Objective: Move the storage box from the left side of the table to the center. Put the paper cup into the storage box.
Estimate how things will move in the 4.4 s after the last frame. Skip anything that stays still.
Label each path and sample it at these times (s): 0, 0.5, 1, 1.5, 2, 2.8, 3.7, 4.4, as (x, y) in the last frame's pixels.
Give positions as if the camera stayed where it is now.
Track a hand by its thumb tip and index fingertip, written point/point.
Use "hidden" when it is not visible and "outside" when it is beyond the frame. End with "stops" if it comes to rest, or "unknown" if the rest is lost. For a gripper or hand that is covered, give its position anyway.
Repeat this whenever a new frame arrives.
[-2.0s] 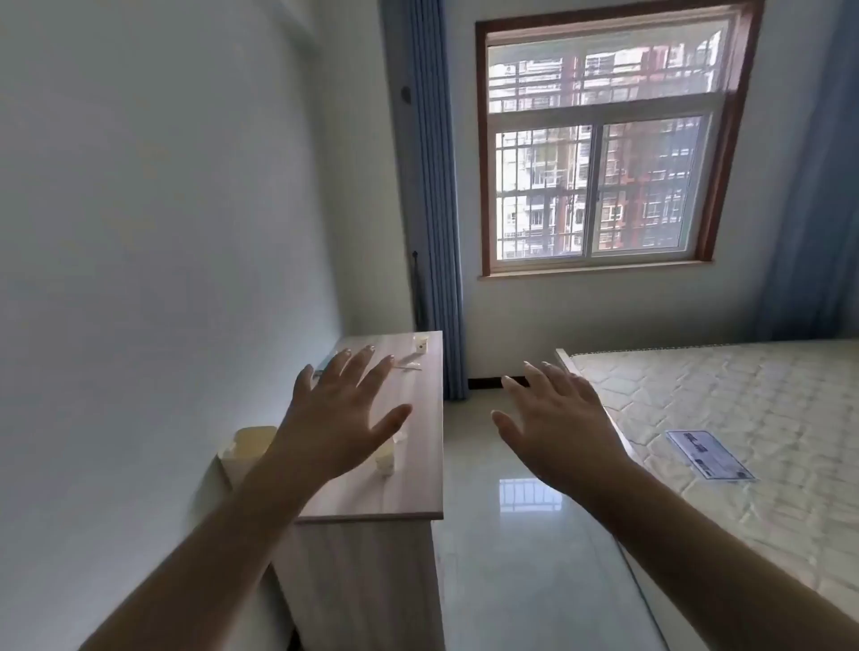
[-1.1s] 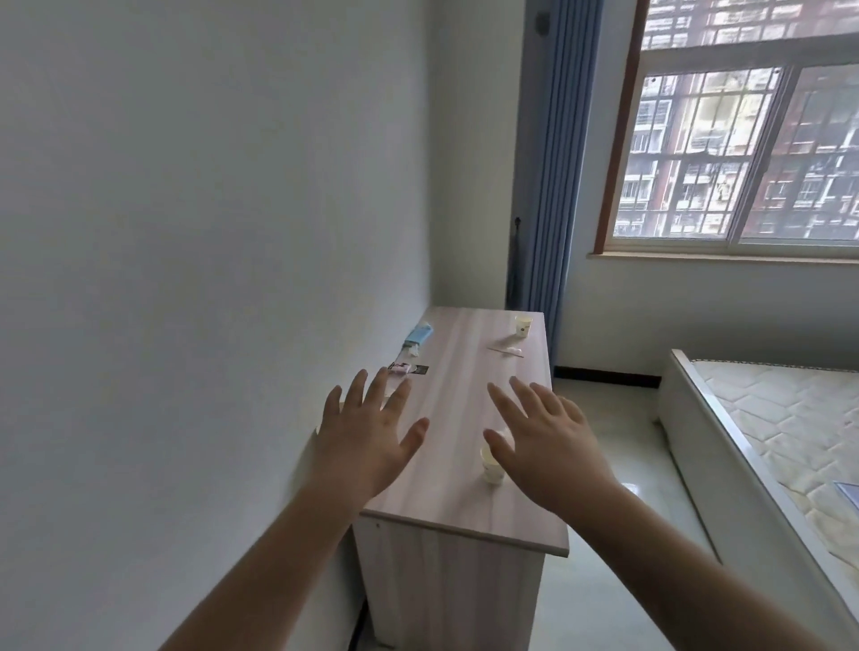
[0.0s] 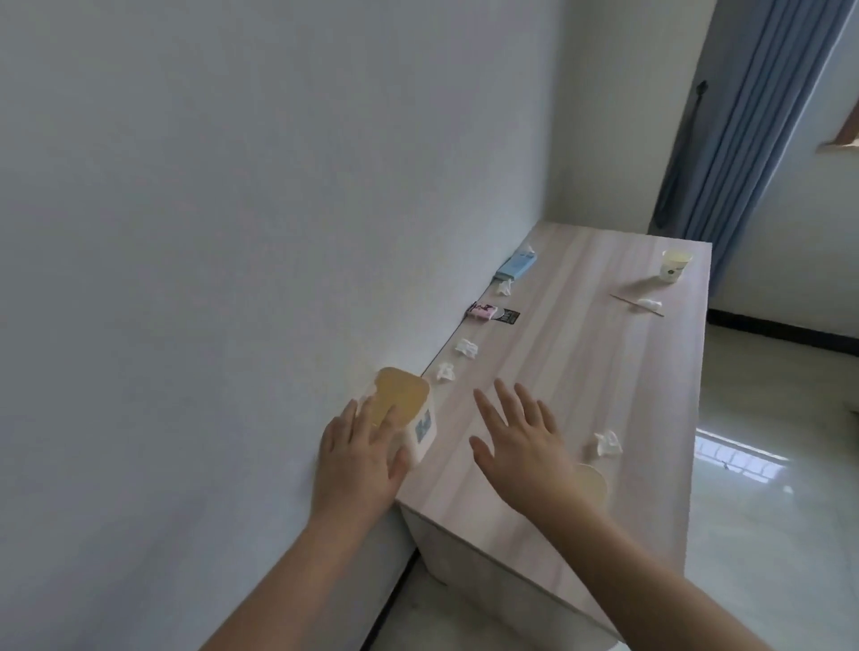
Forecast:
cream plastic storage box: (403, 412) (403, 412) (403, 412) (392, 411) (407, 400) (465, 419) (507, 446) (503, 446)
left hand: (402, 446)/(389, 419) (349, 441)/(341, 414) (354, 438)/(346, 421) (358, 410)/(353, 416) (377, 405)/(370, 400) (401, 403)/(418, 410) (475, 419)/(472, 425) (478, 425)/(476, 431)
right hand: (471, 432)/(479, 382) (399, 424)/(403, 388) (387, 404)/(405, 370) (403, 398)/(430, 383) (433, 409)/(440, 380) (490, 418)/(490, 388) (587, 453)/(604, 434) (579, 492)/(593, 454)

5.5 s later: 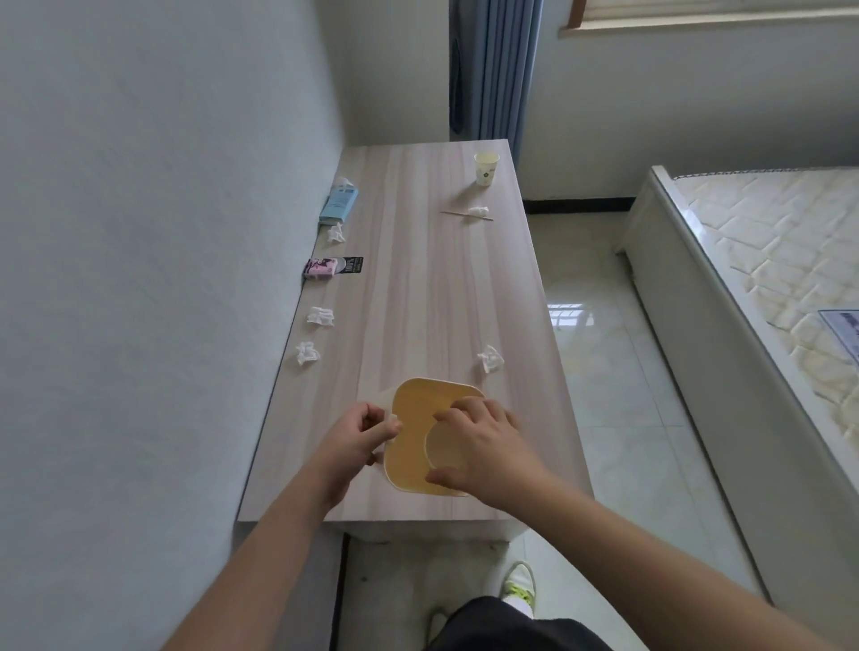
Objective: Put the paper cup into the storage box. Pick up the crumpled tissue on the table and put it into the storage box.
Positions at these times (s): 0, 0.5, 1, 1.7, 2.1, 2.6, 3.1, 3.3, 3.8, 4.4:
cream plastic storage box: (427, 435) (471, 441) (613, 430) (758, 416) (750, 364) (738, 317) (706, 276) (688, 264) (549, 304) (482, 352)
paper cup: (450, 447) (470, 466) (623, 458) (787, 451) (771, 390) (754, 334) (728, 296) (711, 278) (572, 312) (500, 355)
left hand: (402, 422)/(393, 425) (437, 427)/(427, 427) (581, 412)/(563, 412) (731, 398)/(701, 400) (723, 345)/(696, 354) (712, 302)/(694, 311) (692, 261)/(669, 278) (672, 261)/(657, 270) (542, 314)/(526, 327) (474, 377)/(471, 383)
right hand: (426, 470)/(437, 407) (504, 456)/(513, 421) (682, 463)/(697, 421) outside outside (846, 335)/(851, 301) (803, 264)/(793, 234) (752, 247)/(741, 217) (595, 255)/(571, 227) (505, 322)/(470, 311)

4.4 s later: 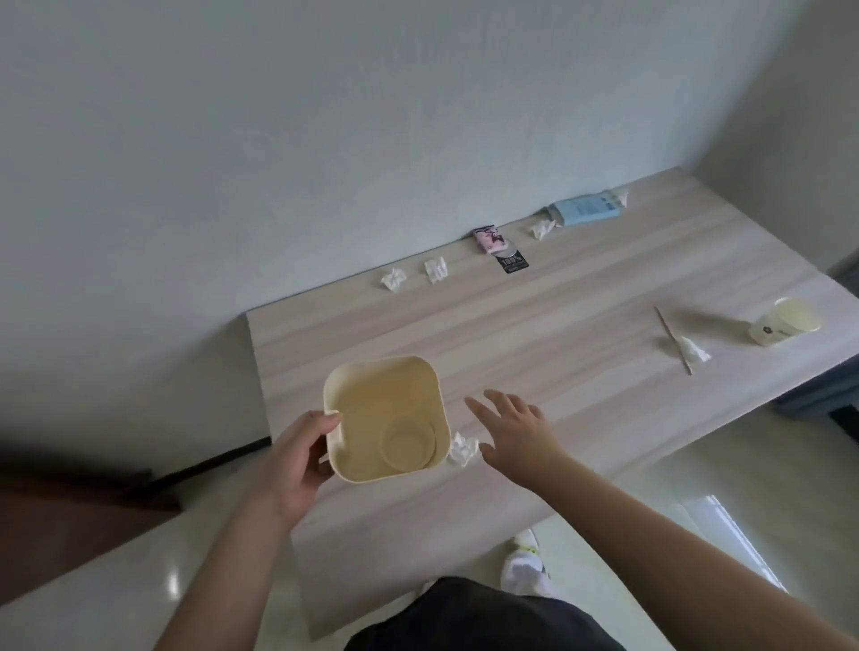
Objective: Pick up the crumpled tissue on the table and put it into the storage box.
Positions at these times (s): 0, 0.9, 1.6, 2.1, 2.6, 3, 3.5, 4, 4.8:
cream plastic storage box: (387, 419) (375, 426) (423, 403) (388, 423) (390, 377) (382, 332) (383, 308) (372, 311) (398, 303)
paper cup: (407, 444) (402, 440) (439, 422) (406, 444) (399, 399) (395, 347) (396, 319) (386, 318) (413, 312)
crumpled white tissue: (463, 450) hidden (485, 364) hidden hidden hidden hidden hidden hidden
left hand: (338, 418)/(342, 421) (337, 449)/(334, 453) (381, 415)/(378, 422) (354, 429)/(348, 438) (351, 383)/(344, 395) (349, 340)/(341, 349) (348, 317)/(345, 323) (344, 319)/(339, 333) (370, 313)/(365, 324)
right hand: (479, 440)/(469, 392) (473, 448)/(472, 448) (465, 356)/(450, 352) (402, 410)/(372, 399) (432, 327)/(420, 292) (425, 295)/(409, 269) (401, 286)/(378, 272) (407, 284)/(399, 287) (457, 272)/(446, 275)

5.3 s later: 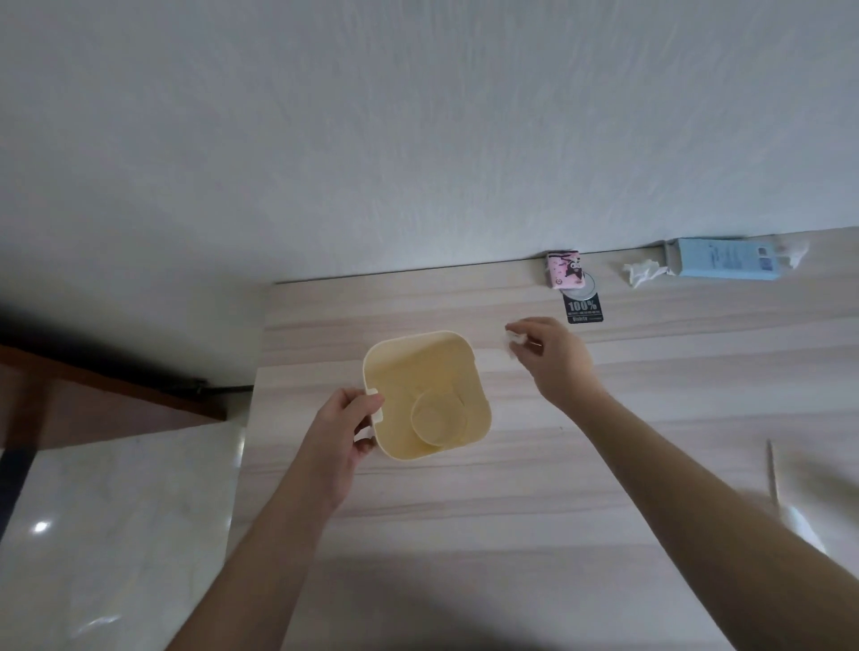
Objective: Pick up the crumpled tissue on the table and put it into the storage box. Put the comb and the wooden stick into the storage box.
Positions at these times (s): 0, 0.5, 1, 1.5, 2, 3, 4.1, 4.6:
cream plastic storage box: (427, 395) (396, 464) (322, 525) (405, 548) outside (784, 631) (785, 526) (821, 542)
paper cup: (438, 417) (411, 492) (329, 562) (412, 587) outside outside (792, 559) (832, 574)
crumpled white tissue: (518, 338) (409, 445) hidden hidden hidden hidden hidden hidden
left hand: (381, 399)/(374, 401) (356, 460)/(349, 463) (281, 515)/(268, 523) (361, 527)/(347, 530) (596, 637)/(568, 604) (729, 604)/(692, 581) (741, 511)/(708, 501) (778, 534)/(744, 524)
right hand: (514, 344)/(509, 330) (411, 454)/(408, 456) (336, 527)/(314, 476) (426, 598)/(434, 538) outside outside (814, 557)/(793, 507) outside

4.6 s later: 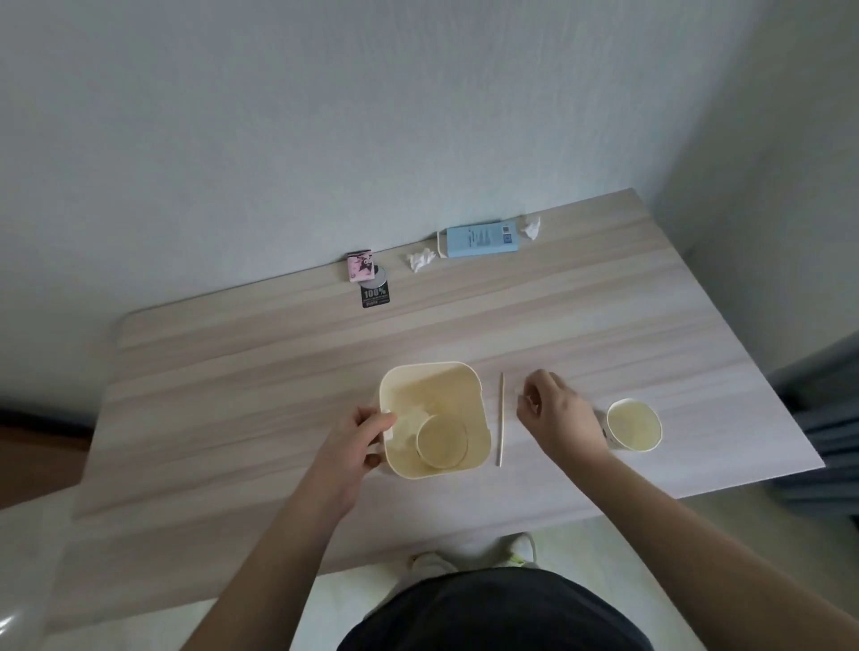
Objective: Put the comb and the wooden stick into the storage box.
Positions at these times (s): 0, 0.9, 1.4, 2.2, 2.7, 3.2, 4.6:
cream plastic storage box: (435, 420) (333, 455) (284, 431) (306, 334) (302, 324) (309, 328) (291, 424)
paper cup: (442, 440) (345, 479) (291, 451) (316, 346) (312, 332) (317, 335) (301, 446)
small pink tissue pack: (360, 266) (360, 266) (360, 266) (360, 266) (360, 266) (371, 276) (284, 414)
left hand: (393, 417)/(388, 418) (295, 458)/(296, 458) (242, 437)/(240, 440) (266, 342)/(270, 347) (264, 332)/(267, 341) (272, 338)/(273, 344) (253, 422)/(252, 428)
right hand: (528, 399)/(535, 397) (319, 439)/(318, 421) (303, 389)/(300, 374) (351, 271)/(347, 254) (347, 292)/(344, 271) (391, 300)/(384, 291) (291, 404)/(288, 401)

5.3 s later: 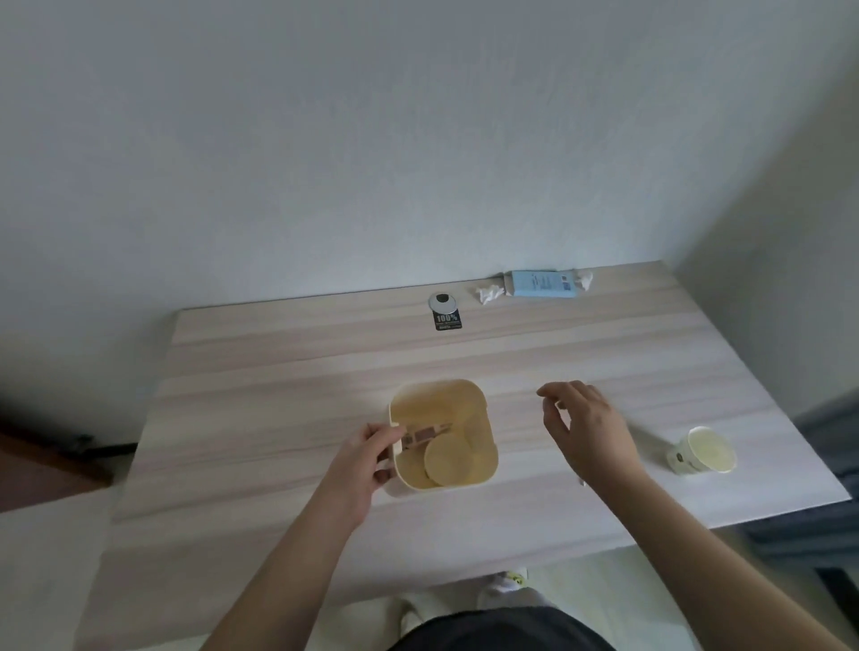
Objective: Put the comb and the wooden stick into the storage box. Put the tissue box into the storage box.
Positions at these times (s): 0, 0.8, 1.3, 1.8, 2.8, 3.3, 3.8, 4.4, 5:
cream plastic storage box: (443, 435) (532, 417) (547, 396) (566, 392) (503, 357) (473, 319) (464, 313) (517, 313) (536, 309)
paper cup: (448, 459) (543, 438) (557, 417) (576, 413) (516, 372) (481, 329) (474, 322) (531, 319) (551, 318)
small pink tissue pack: (423, 435) (513, 415) (527, 394) (547, 391) (491, 357) (461, 318) (455, 309) (511, 308) (528, 305)
thin wooden stick: (579, 425) (579, 425) (601, 403) (648, 380) (525, 351) (476, 340) (471, 330) (533, 326) (554, 328)
crumpled white tissue: (489, 293) (489, 293) (489, 293) (489, 293) (489, 293) (489, 293) (494, 316) hidden hidden
left hand: (403, 430)/(397, 435) (495, 413)/(490, 418) (510, 394)/(506, 398) (533, 387)/(526, 395) (473, 357)/(465, 365) (445, 317)/(438, 326) (439, 314)/(433, 319) (492, 311)/(487, 318) (513, 311)/(504, 318)
right hand: (549, 406)/(544, 399) (590, 459)/(595, 455) (619, 434)/(614, 429) (655, 373)/(649, 374) (549, 301)/(543, 298) (500, 310)/(488, 286) (502, 312)/(494, 308) (587, 283)/(585, 265) (598, 275)/(591, 273)

